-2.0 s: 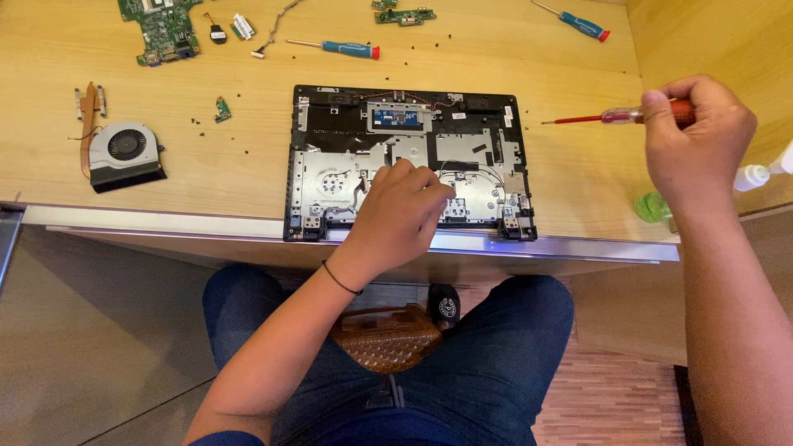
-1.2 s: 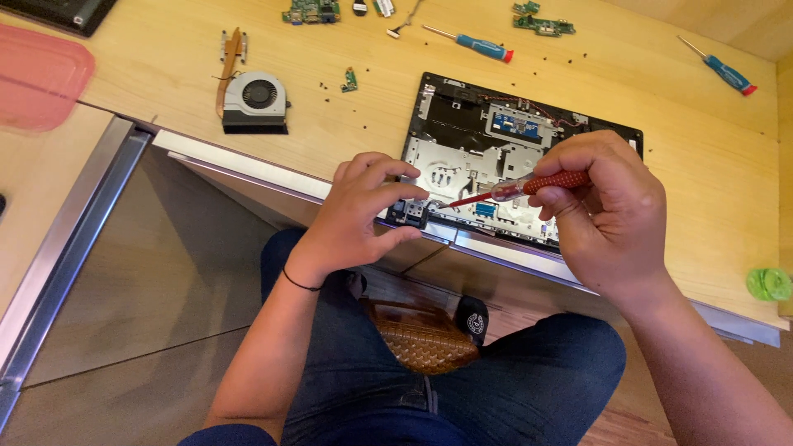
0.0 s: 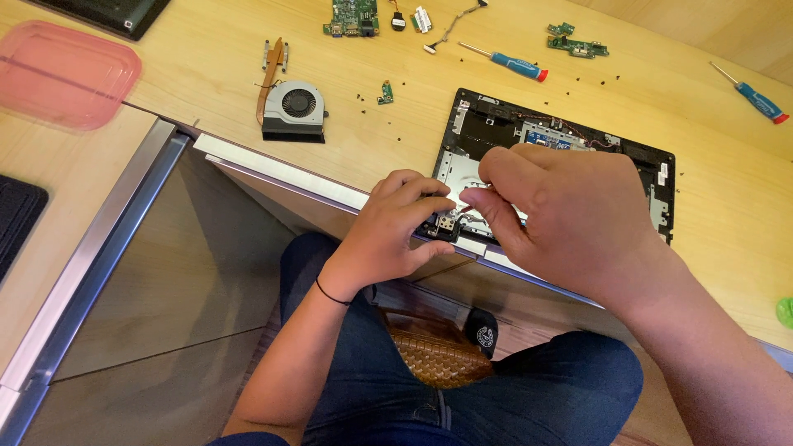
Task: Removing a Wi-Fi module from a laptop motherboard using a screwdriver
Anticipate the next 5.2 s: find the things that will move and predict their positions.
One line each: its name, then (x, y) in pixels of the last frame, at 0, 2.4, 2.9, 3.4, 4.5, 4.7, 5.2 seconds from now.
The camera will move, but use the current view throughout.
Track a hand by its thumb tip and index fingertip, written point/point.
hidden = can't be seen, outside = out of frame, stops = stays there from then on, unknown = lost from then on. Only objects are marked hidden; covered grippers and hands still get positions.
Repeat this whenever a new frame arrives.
red-handled screwdriver: (483, 198) hidden hidden (755, 267) (761, 271) stops
thin grey laptop cable with black connector: hidden (441, 184) (431, 190) (432, 184) hidden hidden (451, 204)
left hand: (456, 252)/(454, 208) (459, 202)/(454, 193) (456, 214)/(442, 198) (450, 208)/(451, 195) (456, 186)/(455, 198) (456, 193)/(458, 205) (449, 197)/(459, 202)

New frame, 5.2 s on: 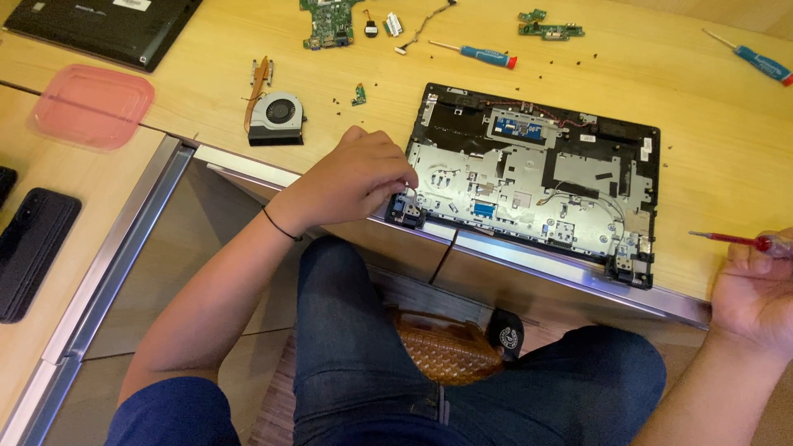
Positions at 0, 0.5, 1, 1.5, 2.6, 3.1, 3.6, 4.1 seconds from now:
red-handled screwdriver: (762, 243) (768, 242) (761, 242) (767, 243) (767, 244) (762, 243) (748, 239) (751, 259)
thin grey laptop cable with black connector: (410, 191) (440, 195) (469, 199) (471, 194) (449, 200) (460, 190) (468, 195) (469, 192)
left hand: (401, 183)/(411, 188) (455, 197)/(457, 218) (460, 216)/(480, 189) (467, 209)/(485, 198) (448, 202)/(464, 200) (465, 193)/(474, 194) (467, 196)/(481, 186) (467, 200)/(473, 180)

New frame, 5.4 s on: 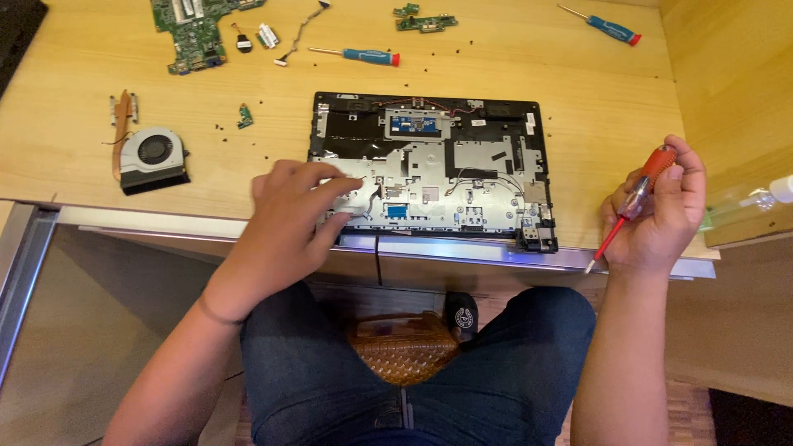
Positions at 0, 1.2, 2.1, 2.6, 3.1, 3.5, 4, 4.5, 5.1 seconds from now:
red-handled screwdriver: (633, 203) (618, 87) (623, 85) (623, 88) (529, 31) (520, 34) (511, 40) (515, 40) (522, 32)
left hand: (345, 215)/(358, 191) (262, 189)/(268, 183) (430, 87)/(439, 89) (421, 88)/(432, 90) (438, 103)/(448, 79) (440, 99)/(445, 73) (442, 96)/(440, 81) (440, 94)/(440, 86) (435, 81)/(433, 66)
right hand: (672, 162)/(672, 146) (647, 53)/(674, 28) (652, 56)/(683, 31) (652, 58)/(683, 35) outside outside outside outside outside

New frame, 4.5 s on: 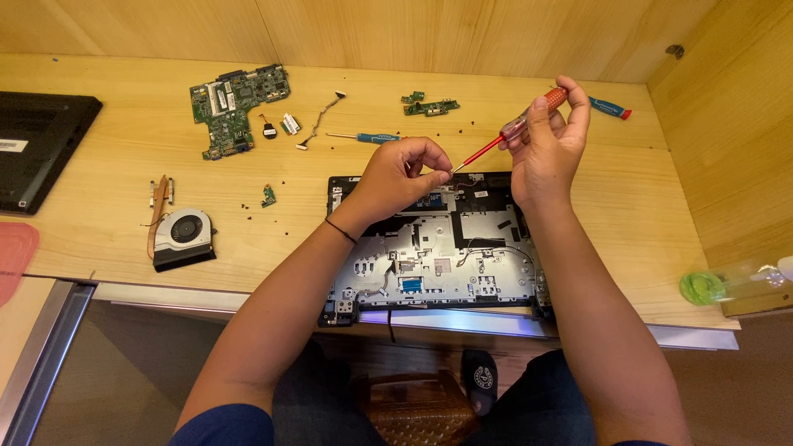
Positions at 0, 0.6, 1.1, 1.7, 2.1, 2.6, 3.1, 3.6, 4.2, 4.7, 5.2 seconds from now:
red-handled screwdriver: (513, 129) (518, 125) (515, 127) (517, 128) (516, 128) (519, 128) (518, 128) (518, 127) (517, 127) (520, 124) (578, 121)
left hand: (446, 176)/(446, 170) (442, 167)/(440, 155) (443, 169)/(441, 159) (439, 172)/(442, 158) (438, 172)/(444, 159) (439, 172)/(444, 158) (439, 173)/(444, 161) (438, 174)/(445, 164) (439, 175)/(447, 167) (434, 175)/(446, 161) (434, 184)/(441, 176)
right hand: (540, 97)/(558, 83) (549, 96)/(577, 75) (542, 98)/(572, 76) (509, 117)/(599, 58) (504, 118)/(593, 59) (506, 116)/(593, 60) (505, 117)/(589, 60) (506, 116)/(586, 60) (505, 116)/(581, 61) (511, 111)/(583, 62) (585, 108)/(635, 69)

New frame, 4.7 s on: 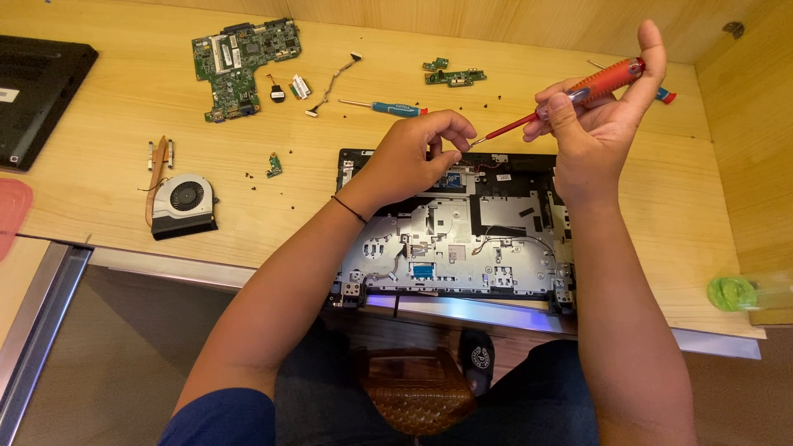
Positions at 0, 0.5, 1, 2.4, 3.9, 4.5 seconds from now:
red-handled screwdriver: (560, 103) (624, 103) (655, 141) (540, 120) (494, 123) (525, 126)
left hand: (456, 155)/(471, 140) (455, 164)/(463, 157) (454, 165)/(462, 159) (455, 175)/(467, 177) (480, 154)/(487, 152) (511, 146)/(514, 136)
right hand: (552, 87)/(645, 32) (634, 88)/(700, 45) (670, 128)/(712, 102) (522, 121)/(569, 59) (475, 118)/(491, 109) (525, 102)/(520, 80)

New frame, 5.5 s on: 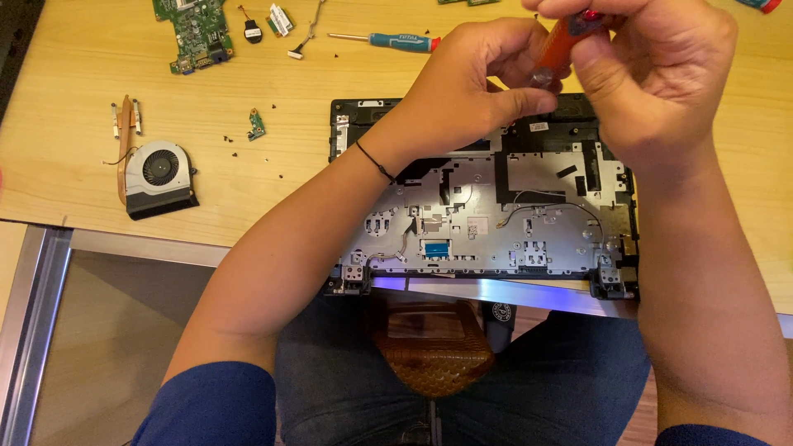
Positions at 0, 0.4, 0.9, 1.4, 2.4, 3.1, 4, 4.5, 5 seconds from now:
red-handled screwdriver: (549, 68) (545, 74) (547, 62) (549, 62) (550, 41) (548, 52) (555, 50) (546, 44) (599, 36)
left hand: (563, 107)/(541, 77) (540, 96)/(547, 71) (565, 109)/(543, 65) (550, 104)/(543, 63) (561, 84)/(538, 71) (558, 97)/(543, 71) (539, 86)/(555, 50) (563, 95)/(536, 60) (501, 97)/(513, 94)
right hand: (568, 45)/(558, 14) (551, 54)/(544, 20) (558, 45)/(532, 15) (557, 27)/(544, 26) (537, 32)/outside (541, 39)/outside (579, 24)/outside (530, 48)/outside outside

